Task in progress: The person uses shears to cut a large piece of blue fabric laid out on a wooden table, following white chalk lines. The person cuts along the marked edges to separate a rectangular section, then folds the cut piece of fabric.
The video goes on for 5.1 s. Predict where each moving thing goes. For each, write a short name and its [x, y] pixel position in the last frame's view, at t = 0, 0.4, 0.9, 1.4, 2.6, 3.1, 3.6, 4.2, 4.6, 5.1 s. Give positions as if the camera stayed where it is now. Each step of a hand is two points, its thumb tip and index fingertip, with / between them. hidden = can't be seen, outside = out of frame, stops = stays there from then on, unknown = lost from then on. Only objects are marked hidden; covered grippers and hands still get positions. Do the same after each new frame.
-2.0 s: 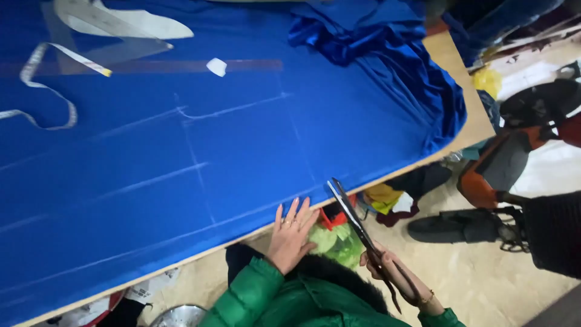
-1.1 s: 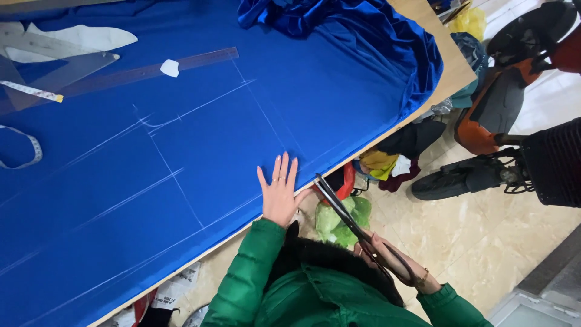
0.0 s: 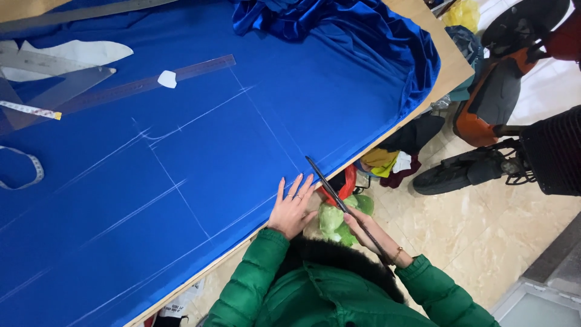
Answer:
large dark tailor's shears: [346, 210] [341, 202] [325, 182] [327, 184] [313, 158] [299, 141] [297, 137] [291, 128] [291, 126] [329, 144]
right hand: [346, 212]/[333, 209] [345, 207]/[334, 207] [324, 183]/[317, 188] [320, 182]/[322, 194] [304, 154]/[312, 169] [297, 139]/[298, 158] [287, 132]/[294, 143] [282, 125]/[293, 138] [281, 123]/[293, 140] [330, 138]/[332, 161]

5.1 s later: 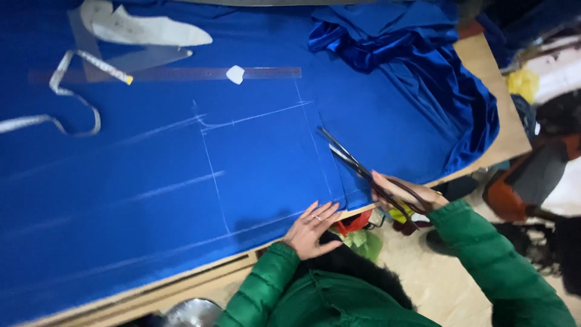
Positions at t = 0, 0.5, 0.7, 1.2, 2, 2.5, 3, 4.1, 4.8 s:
large dark tailor's shears: [370, 179] [407, 188] [404, 188] [402, 186] [386, 194] [384, 193] [359, 207] [335, 207] [309, 216]
left hand: [342, 244]/[341, 214] [340, 230]/[340, 222] [347, 220]/[352, 214] [339, 215]/[345, 211] [343, 209]/[349, 213] [343, 208]/[350, 212] [346, 207]/[351, 213] [349, 211]/[353, 213] [354, 214]/[355, 214]
right hand: [374, 173]/[368, 196] [424, 187]/[401, 186] [419, 192]/[392, 187] [412, 192]/[386, 183] [398, 199]/[373, 194] [390, 198]/[376, 194] [361, 209]/[366, 211] [339, 213]/[348, 209] [312, 218]/[325, 215]

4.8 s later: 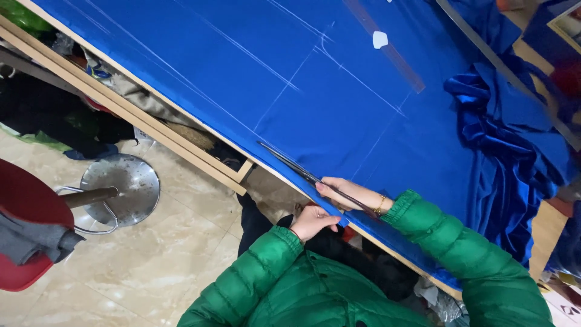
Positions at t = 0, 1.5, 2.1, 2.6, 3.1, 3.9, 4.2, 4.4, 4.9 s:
large dark tailor's shears: [314, 181] [273, 151] [261, 142] [252, 135] [227, 113] [202, 93] [199, 90] [201, 90] [202, 93]
narrow strip of blue fabric: [332, 212] [254, 153] [252, 152] [250, 152] [250, 151] [247, 149] [240, 141] [214, 127] [179, 97]
left hand: [342, 220]/[340, 221] [254, 152]/[251, 148] [253, 154]/[250, 151] [250, 156]/[248, 153] [251, 157]/[248, 154] [251, 155]/[249, 151] [241, 144]/[241, 141] [201, 105]/[201, 103] [173, 87]/[158, 78]
right hand: [316, 184]/[323, 195] [273, 156]/[285, 172] [260, 145]/[273, 159] [252, 138]/[265, 155] [223, 113]/[240, 137] [195, 91]/[216, 118] [191, 88]/[210, 114] [194, 88]/[213, 114] [198, 93]/[212, 112]

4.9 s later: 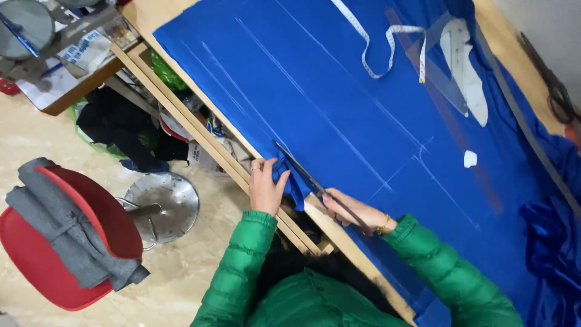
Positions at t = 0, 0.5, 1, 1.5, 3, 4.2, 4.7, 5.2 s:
large dark tailor's shears: [320, 190] [317, 186] [308, 177] [302, 170] [272, 132] [254, 110] [240, 95] [227, 79]
narrow strip of blue fabric: [290, 182] [291, 183] [288, 177] [284, 177] [279, 180] [276, 173] stops
left hand: [288, 172]/[276, 161] [287, 174]/[274, 162] [280, 168]/[274, 160] [279, 166]/[274, 162] [278, 170]/[275, 166] stops
right hand: [323, 195]/[320, 204] [323, 190]/[314, 189] [313, 183]/[305, 185] [307, 171]/[300, 184] [271, 127]/[273, 150] [249, 105]/[258, 127] [236, 90]/[246, 113] [221, 72]/[234, 101]

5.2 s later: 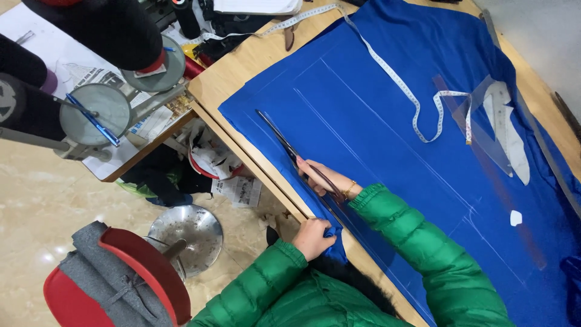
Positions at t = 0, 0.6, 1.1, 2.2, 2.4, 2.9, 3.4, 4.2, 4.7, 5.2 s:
large dark tailor's shears: [298, 159] [298, 155] [291, 143] [283, 136] [306, 149] [342, 187] [375, 227] outside outside outside
narrow strip of blue fabric: [333, 236] [334, 235] [333, 232] [320, 229] [268, 196] [207, 139] hidden hidden hidden hidden
left hand: [335, 238]/[331, 231] [336, 239]/[331, 231] [336, 240]/[332, 232] [320, 225]/[319, 219] [248, 194]/[236, 196] [202, 128]/[198, 126] [205, 140]/[196, 135] [434, 300]/[447, 274] [504, 322]/[520, 295] [512, 301]/[509, 302]
right hand: [296, 157]/[301, 176] [295, 155]/[304, 173] [287, 142]/[297, 159] [280, 134]/[287, 153] [307, 147]/[305, 165] [348, 188]/[337, 201] [377, 235]/[362, 238] outside outside outside

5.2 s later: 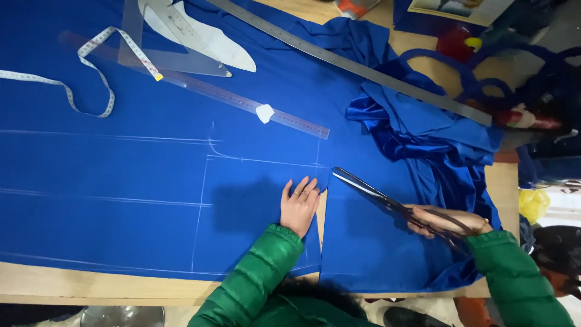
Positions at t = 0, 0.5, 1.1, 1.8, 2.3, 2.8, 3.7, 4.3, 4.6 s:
large dark tailor's shears: [401, 210] [389, 175] [368, 164] [366, 163] [349, 160] [325, 157] [302, 156] [299, 159] [293, 161]
right hand: [412, 211]/[390, 205] [408, 182]/[389, 172] [385, 174]/[363, 160] [378, 174]/[362, 161] [354, 168]/[340, 159] [326, 167]/[315, 158] [305, 160]/[300, 162] [300, 164]/[298, 165] [294, 167]/[292, 168]

